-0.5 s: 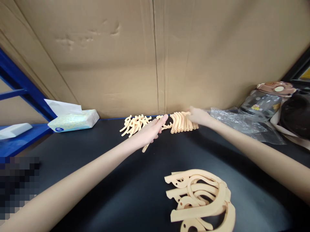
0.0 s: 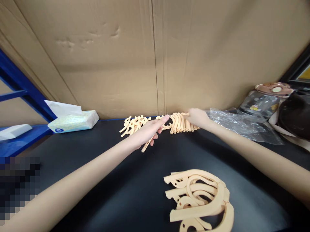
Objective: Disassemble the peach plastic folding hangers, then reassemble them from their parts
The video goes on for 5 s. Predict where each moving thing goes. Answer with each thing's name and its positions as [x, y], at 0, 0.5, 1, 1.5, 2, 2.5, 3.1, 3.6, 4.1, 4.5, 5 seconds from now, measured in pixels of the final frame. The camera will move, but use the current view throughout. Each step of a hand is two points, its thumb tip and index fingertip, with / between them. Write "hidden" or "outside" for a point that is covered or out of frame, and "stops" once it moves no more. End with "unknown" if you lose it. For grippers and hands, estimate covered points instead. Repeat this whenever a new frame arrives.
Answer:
peach plastic folding hanger: [153, 134] [163, 127] [168, 121] [170, 117] [176, 117] [161, 122] [175, 126] [171, 120] [207, 119] [178, 114] [172, 111]
peach hanger hook: hidden hidden hidden hidden hidden hidden hidden hidden [162, 116] [162, 123] hidden
left hand: [169, 118]/[162, 130] [174, 122]/[173, 121] [178, 113]/[177, 116] [170, 104]/[166, 113] [161, 109]/[161, 108] [159, 108]/[161, 114] [161, 111]/[166, 112] [167, 116]/[169, 121] [166, 109]/[165, 112] [169, 106]/[167, 113] [170, 118]/[170, 120]
right hand: [184, 115]/[186, 117] [187, 113]/[190, 112] [191, 119]/[189, 113] [174, 102]/[170, 116] [173, 107]/[174, 107] [171, 111]/[171, 111] [170, 110]/[168, 111] [180, 115]/[174, 116] [189, 98]/[185, 97] [195, 96]/[195, 92] [179, 108]/[179, 109]

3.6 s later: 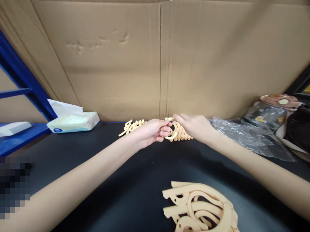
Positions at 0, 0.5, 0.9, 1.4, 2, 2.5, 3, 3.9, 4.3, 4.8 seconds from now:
peach plastic folding hanger: [173, 126] [211, 128] [181, 121] [175, 117] [187, 115] [194, 122] [193, 128] hidden hidden hidden
peach plastic folding hanger: [201, 209] [201, 209] [201, 209] [201, 209] [201, 209] [201, 209] [201, 209] [196, 168] [204, 153] [212, 128]
peach hanger hook: hidden [164, 122] [163, 129] hidden hidden hidden hidden hidden hidden hidden
small peach hanger clip: hidden hidden hidden hidden [158, 129] [126, 126] [124, 130] hidden hidden hidden
small peach hanger clip: hidden hidden hidden hidden hidden hidden hidden hidden [160, 136] [129, 124]
left hand: [169, 122]/[171, 128] [168, 115]/[167, 118] [171, 112]/[170, 119] [173, 124]/[172, 126] [162, 121]/[162, 129] [129, 122]/[126, 124] [173, 173]/[169, 163] [172, 137]/[171, 139] [164, 121]/[161, 130] [136, 119]/[131, 124]
right hand: [183, 122]/[177, 123] [192, 105]/[188, 104] [199, 103]/[200, 99] [182, 115]/[182, 116] [183, 111]/[183, 118] [195, 125]/[193, 124] [195, 133]/[189, 132] [178, 136]/[176, 141] [172, 123]/[174, 128] [188, 108]/[184, 110]

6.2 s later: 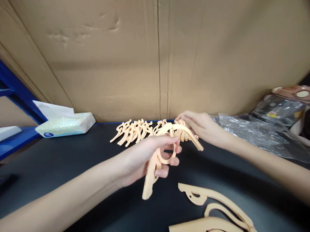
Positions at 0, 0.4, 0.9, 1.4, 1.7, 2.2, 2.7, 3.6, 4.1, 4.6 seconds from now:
peach plastic folding hanger: [165, 140] [165, 138] [166, 146] [159, 153] [163, 148] [167, 140] [164, 142] [166, 142] [182, 113] [188, 117]
left hand: [178, 138]/[180, 142] [171, 132]/[178, 136] [173, 143]/[172, 149] [170, 131]/[171, 140] [178, 134]/[178, 134] [178, 118]/[180, 134] [177, 119]/[180, 132] [180, 118]/[178, 130] [173, 115]/[171, 125] [175, 115]/[170, 129]
right hand: [184, 117]/[177, 122] [179, 127]/[175, 126] [182, 130]/[182, 135] [197, 118]/[197, 119] [195, 118]/[195, 117] [195, 119]/[193, 115] [194, 121]/[193, 117] [192, 117]/[191, 117] [184, 117]/[183, 117] [191, 113]/[187, 116]

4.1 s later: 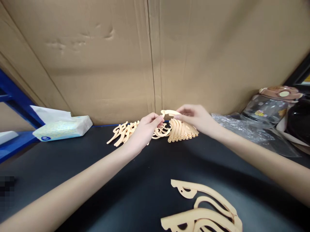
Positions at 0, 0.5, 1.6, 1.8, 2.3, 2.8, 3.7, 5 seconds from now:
peach plastic folding hanger: [172, 115] [178, 118] [169, 113] [169, 118] [189, 116] [196, 118] [192, 128] hidden
peach plastic folding hanger: [211, 201] [211, 201] [211, 201] [211, 201] [211, 201] [211, 201] [208, 192] [210, 124]
small peach hanger clip: hidden hidden hidden hidden [158, 122] [124, 127] hidden hidden
left hand: [164, 117]/[162, 125] [165, 117]/[160, 129] [162, 119]/[165, 122] [163, 117]/[163, 124] [160, 115]/[157, 126] [133, 123]/[129, 122] [175, 162]/[176, 168] [144, 116]/[143, 124]
right hand: [174, 118]/[174, 118] [181, 114]/[178, 117] [181, 113]/[184, 110] [176, 121]/[176, 119] [183, 109]/[180, 117] [199, 121]/[194, 122] [189, 134]/[185, 134] [185, 118]/[184, 124]

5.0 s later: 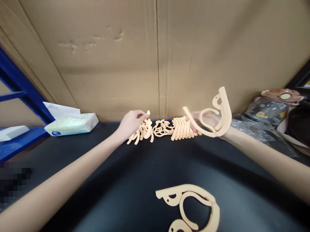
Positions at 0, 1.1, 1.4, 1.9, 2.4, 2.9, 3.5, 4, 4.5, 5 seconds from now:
peach plastic folding hanger: [213, 122] [168, 131] [170, 134] [176, 137] [174, 139] [176, 143] [178, 149] [178, 149] [174, 138] [169, 143]
curved peach hanger arm: hidden hidden hidden hidden [206, 122] [207, 122] [196, 124] stops
left hand: [150, 114]/[148, 121] [169, 134]/[172, 127] [178, 141]/[179, 133] [183, 144]/[179, 145] [179, 141]/[176, 146] [179, 146]/[177, 148] [178, 151]/[178, 152] [180, 151]/[178, 152] [184, 138]/[172, 145] [171, 125]/[169, 133]
right hand: [189, 116]/[188, 122] [185, 123]/[185, 120] [185, 130]/[181, 125] [187, 130]/[187, 136] [204, 117]/[202, 122] [202, 114]/[203, 120] [195, 117]/[195, 122] [193, 117]/[192, 119] [194, 117]/[193, 119] [189, 112]/[188, 117]

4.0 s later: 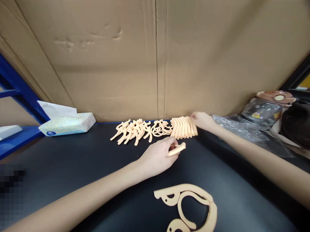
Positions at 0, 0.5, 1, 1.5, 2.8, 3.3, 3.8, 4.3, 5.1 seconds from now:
peach plastic folding hanger: [177, 149] [172, 138] [167, 143] [172, 114] [171, 111] [174, 122] [187, 121] [190, 124] hidden
peach plastic folding hanger: [193, 206] [193, 206] [193, 206] [193, 206] [193, 206] [193, 206] [193, 206] [192, 207] [180, 183]
peach hanger hook: hidden hidden hidden [157, 117] [165, 128] hidden hidden hidden hidden
small peach hanger clip: hidden hidden hidden hidden [155, 125] [165, 124] [126, 124] hidden hidden
left hand: [178, 152]/[177, 153] [182, 138]/[171, 145] [170, 125]/[168, 134] [161, 108]/[160, 115] [161, 120]/[165, 120] [169, 123]/[170, 133] [131, 119]/[129, 119] [172, 201]/[170, 180] [164, 153]/[162, 152]
right hand: [191, 118]/[191, 120] [192, 117]/[191, 119] [187, 112]/[187, 118] [176, 114]/[174, 115] [182, 113]/[180, 110] [178, 122]/[176, 124] [183, 118]/[181, 118] [182, 132]/[176, 129] [169, 155]/[168, 155]

